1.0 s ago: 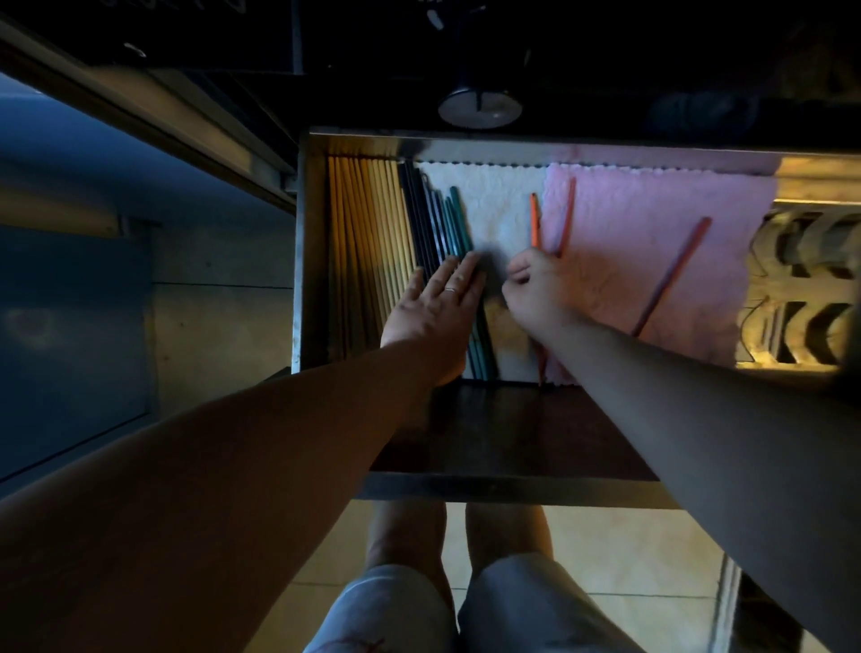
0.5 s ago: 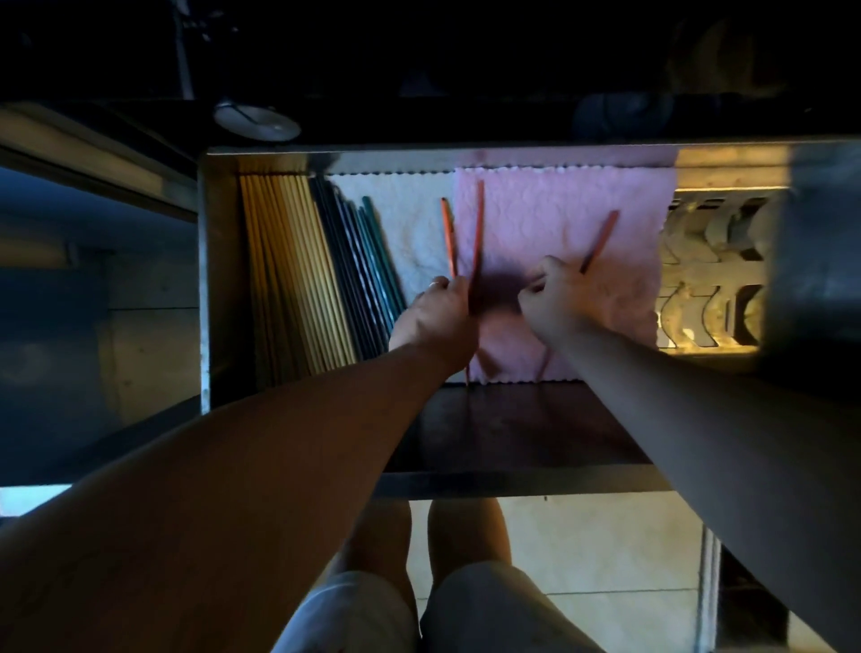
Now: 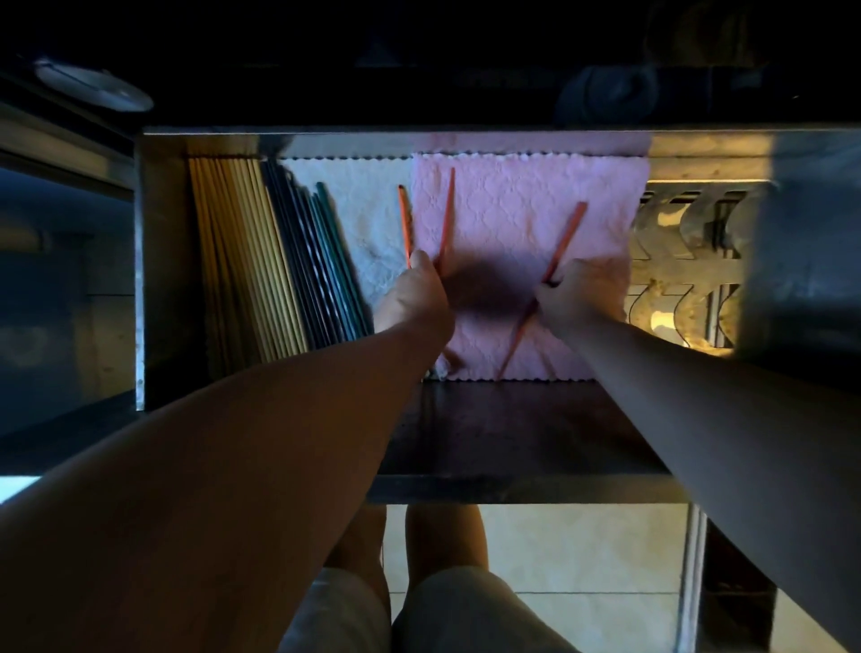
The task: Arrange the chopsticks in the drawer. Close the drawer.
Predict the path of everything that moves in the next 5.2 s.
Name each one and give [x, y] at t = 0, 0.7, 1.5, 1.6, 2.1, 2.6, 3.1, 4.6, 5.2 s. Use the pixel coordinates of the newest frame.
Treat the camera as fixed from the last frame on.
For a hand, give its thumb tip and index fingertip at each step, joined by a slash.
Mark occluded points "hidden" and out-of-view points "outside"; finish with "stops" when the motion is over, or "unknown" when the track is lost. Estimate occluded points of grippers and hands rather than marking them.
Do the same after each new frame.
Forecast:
red chopstick: [443, 263] [360, 275] [338, 269] stops
red chopstick: [543, 287] [405, 273] [351, 279] [353, 279] [340, 280] [343, 272] stops
orange chopstick: [409, 252] [409, 252] [385, 274] [388, 276] [367, 279] [353, 273] stops
stainless steel drawer: [491, 310] [491, 310] [491, 310] [491, 310] [491, 310] [491, 310] [491, 310] [539, 292] [542, 133]
left hand: [428, 292]/[423, 271] [367, 302]/[358, 300] [332, 294]/[362, 241] [341, 300]/[382, 246] [340, 297]/[349, 234] [333, 305]/[342, 241] [367, 365]/[353, 303] [126, 436]/[358, 414] [131, 238]/[315, 212]
right hand: [526, 274]/[548, 296] [413, 274]/[409, 272] [405, 254]/[404, 246] [413, 258]/[418, 245] [382, 262]/[387, 245] [378, 267]/[381, 252] [415, 318]/[434, 284] outside/[588, 405] outside/[591, 217]

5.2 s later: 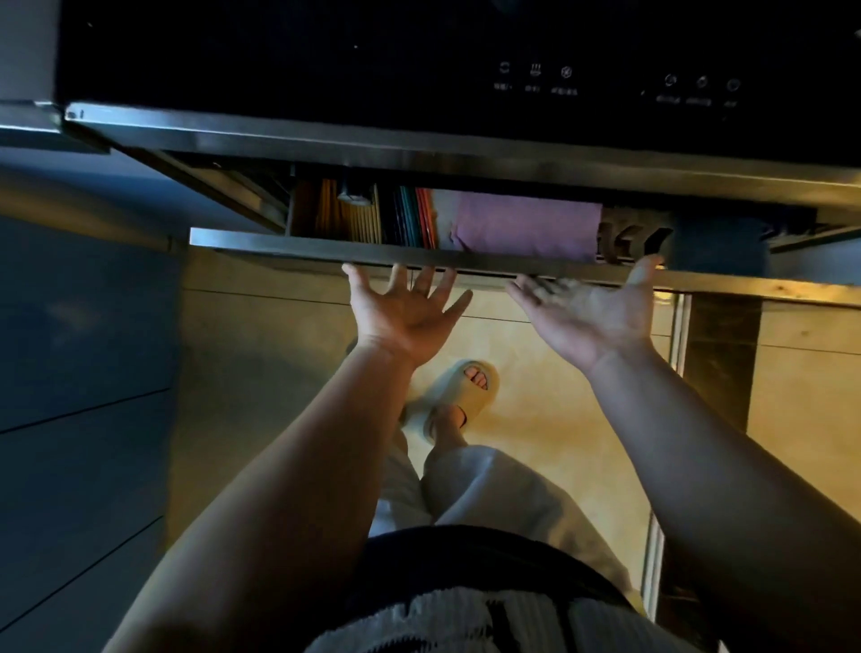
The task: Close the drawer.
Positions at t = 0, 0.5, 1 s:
stainless steel drawer: [527, 226] [517, 204] [522, 199]
left hand: [356, 257]/[417, 252] [364, 212]/[421, 198] [387, 211]/[440, 208]
right hand: [642, 247]/[548, 267] [634, 207]/[556, 214] [613, 211]/[553, 213]

